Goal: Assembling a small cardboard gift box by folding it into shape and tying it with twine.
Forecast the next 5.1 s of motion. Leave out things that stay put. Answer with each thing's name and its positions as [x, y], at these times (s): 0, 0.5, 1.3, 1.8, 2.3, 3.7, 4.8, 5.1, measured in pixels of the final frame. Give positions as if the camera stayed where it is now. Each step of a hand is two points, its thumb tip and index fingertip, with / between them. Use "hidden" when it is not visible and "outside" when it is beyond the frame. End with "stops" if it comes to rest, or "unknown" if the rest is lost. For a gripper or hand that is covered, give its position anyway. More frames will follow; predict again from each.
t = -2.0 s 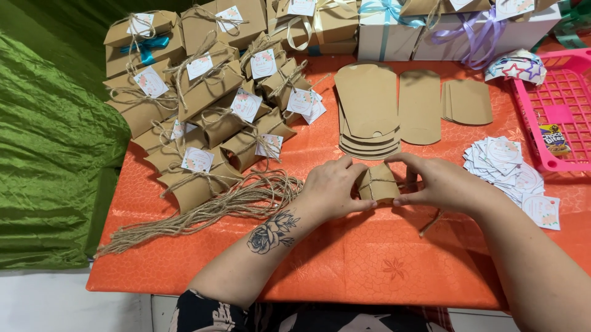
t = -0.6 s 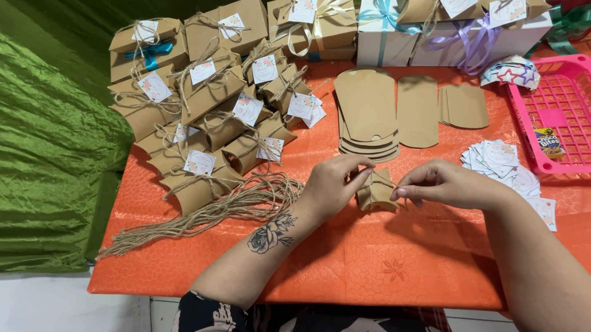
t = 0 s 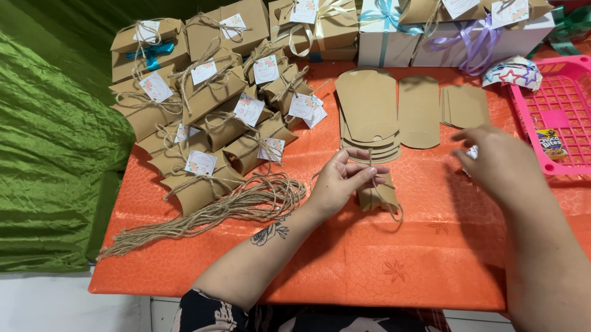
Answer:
piece of jute twine: [378, 189] [379, 192] [369, 191] [370, 191] [372, 185] [382, 175] [375, 178] [371, 181]
white floral gift tag: [496, 155] [459, 160] [393, 169] [396, 171] [396, 176] [398, 181] [387, 182] [394, 181]
left hand: [372, 171]/[368, 160] [376, 176]/[379, 166] [372, 170]/[376, 161] [374, 173]/[377, 165] [375, 177]/[375, 170] [378, 178]/[374, 179] [381, 178]/[383, 175] [385, 185]/[388, 182]
right hand: [457, 153]/[455, 142] [489, 162]/[501, 154] [398, 167]/[387, 150] [396, 166]/[383, 159] [388, 173]/[381, 168] [424, 151]/[423, 153] [412, 160]/[406, 151] [405, 183]/[406, 183]

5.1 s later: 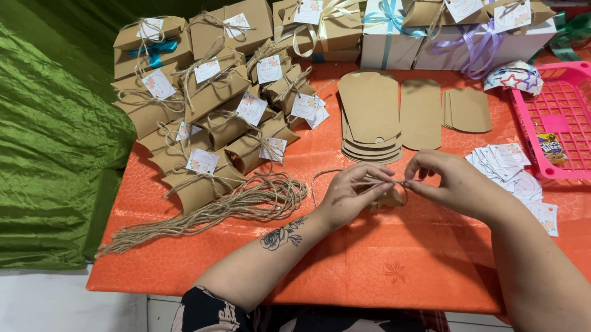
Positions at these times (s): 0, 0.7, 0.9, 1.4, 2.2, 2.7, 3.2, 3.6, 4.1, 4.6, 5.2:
small kraft pillow box: [385, 195] [386, 191] [383, 190] [383, 189] [375, 187] [379, 183] [380, 185] [382, 190] [383, 191] [390, 189] [380, 190]
piece of jute twine: [374, 183] [377, 176] [375, 175] [372, 173] [359, 164] [355, 179] [369, 177] [381, 179] [383, 177] [385, 175] [378, 176]
white floral gift tag: [399, 183] [412, 176] [405, 180] [396, 170] [417, 164] stops
left hand: [389, 187]/[391, 184] [380, 175]/[381, 172] [373, 173]/[375, 171] [368, 168]/[368, 166] [354, 154]/[354, 150] [341, 179]/[336, 175] [369, 187]/[368, 181] [364, 183]/[373, 160] [372, 181]/[373, 176] [375, 182]/[372, 177] [368, 174]/[371, 172]
right hand: [408, 185]/[409, 185] [411, 187]/[408, 173] [400, 188]/[396, 177] [409, 173]/[401, 168] [371, 206]/[365, 165] [372, 201]/[377, 166] [369, 196]/[370, 173] [375, 179]/[372, 175] [381, 175]/[378, 173] [392, 157]/[397, 142] [380, 184]/[378, 177]

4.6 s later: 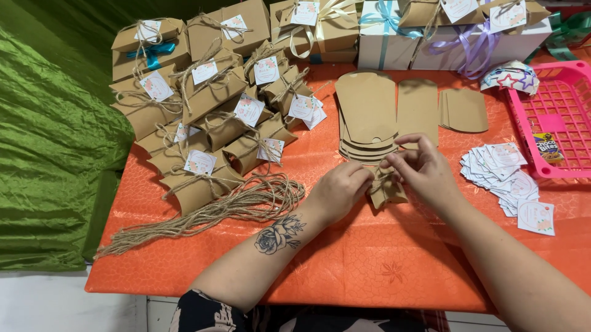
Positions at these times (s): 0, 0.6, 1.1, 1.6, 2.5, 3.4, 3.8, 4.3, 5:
white floral gift tag: [407, 163] [407, 163] [407, 163] [407, 163] [407, 163] [407, 163] [407, 163] [408, 184] hidden
left hand: [372, 182]/[369, 177] [365, 174]/[368, 172] [367, 181]/[365, 176] [365, 189]/[361, 178] [358, 184]/[361, 175] [356, 187]/[365, 177] [359, 176]/[352, 179] [346, 180]/[337, 181] [373, 179]/[367, 180]
right hand: [389, 157]/[394, 142] [377, 184]/[374, 177] [382, 171]/[395, 177] [392, 179]/[387, 166] [396, 184]/[397, 174] [408, 178]/[407, 178] [403, 175]/[399, 173] [421, 181]/[420, 193] [376, 176]/[372, 174]

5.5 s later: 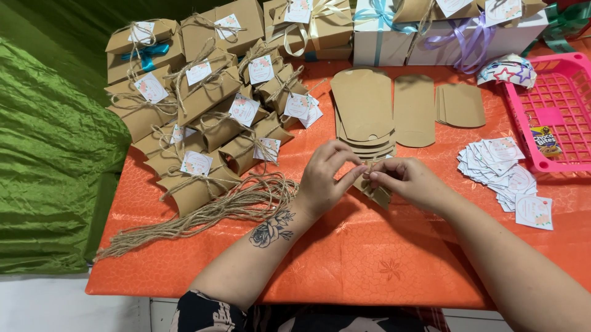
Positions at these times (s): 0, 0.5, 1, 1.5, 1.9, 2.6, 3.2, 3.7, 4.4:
left hand: [364, 166]/[359, 163] [369, 177]/[367, 171] [371, 183]/[366, 180] [369, 180]/[371, 175] [365, 179]/[363, 176] [366, 180]/[368, 177] [362, 179]/[359, 176] [357, 178]/[359, 174] [363, 185]/[366, 178]
right hand: [370, 177]/[365, 182] [372, 182]/[365, 182] [376, 164]/[374, 165] [375, 168]/[370, 167] [373, 176]/[374, 164] [377, 175]/[372, 162] [377, 181]/[374, 159] [368, 178]/[365, 171] [378, 185]/[381, 183]

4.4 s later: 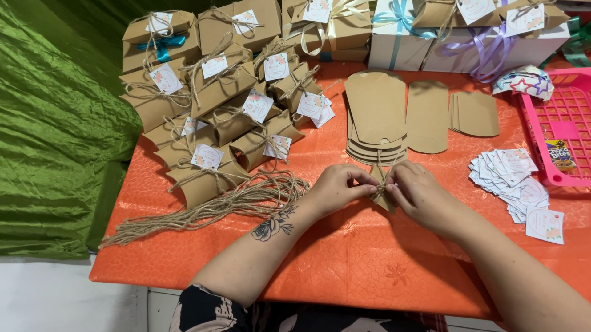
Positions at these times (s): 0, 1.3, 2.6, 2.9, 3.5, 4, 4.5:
small kraft pillow box: [382, 189] [382, 192] [383, 194] [381, 169] [344, 112] [270, 54] [278, 62]
piece of jute twine: [381, 186] [382, 189] [381, 189] [379, 166] [343, 115] [276, 54] [278, 64]
white floral gift tag: hidden hidden [408, 203] [395, 193] [358, 143] [286, 77] [285, 84]
left hand: [374, 188]/[377, 181] [371, 182]/[373, 178] [371, 184]/[363, 178] [379, 180]/[371, 148] [331, 130]/[324, 99] [273, 48]/[274, 37] [269, 59]/[269, 43]
right hand: [389, 189]/[392, 187] [398, 198]/[405, 196] [395, 191]/[395, 168] [389, 173]/[389, 157] [389, 167]/[388, 155] [388, 175]/[383, 166] [386, 177]/[384, 165]

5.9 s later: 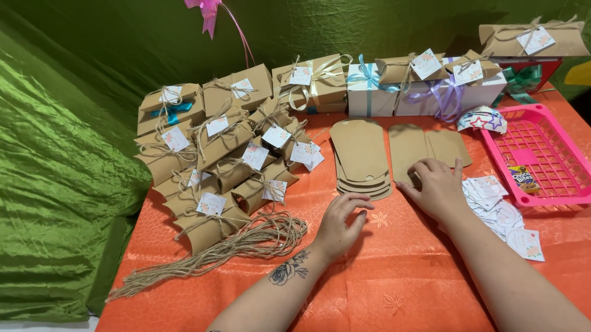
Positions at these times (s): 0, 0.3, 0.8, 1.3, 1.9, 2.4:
long kraft pillow box blank: [408, 152] [407, 153] [409, 145] [336, 195] [347, 205] [346, 204]
left hand: [364, 211]/[372, 208] [364, 211]/[372, 210] [363, 209]/[369, 197] [324, 199]/[335, 175] [348, 223]/[343, 178] [350, 217]/[346, 187]
right hand: [399, 183]/[412, 175] [394, 181]/[411, 167] [412, 167]/[419, 158] [364, 234]/[356, 204] [357, 242]/[355, 190] [356, 239]/[349, 191]

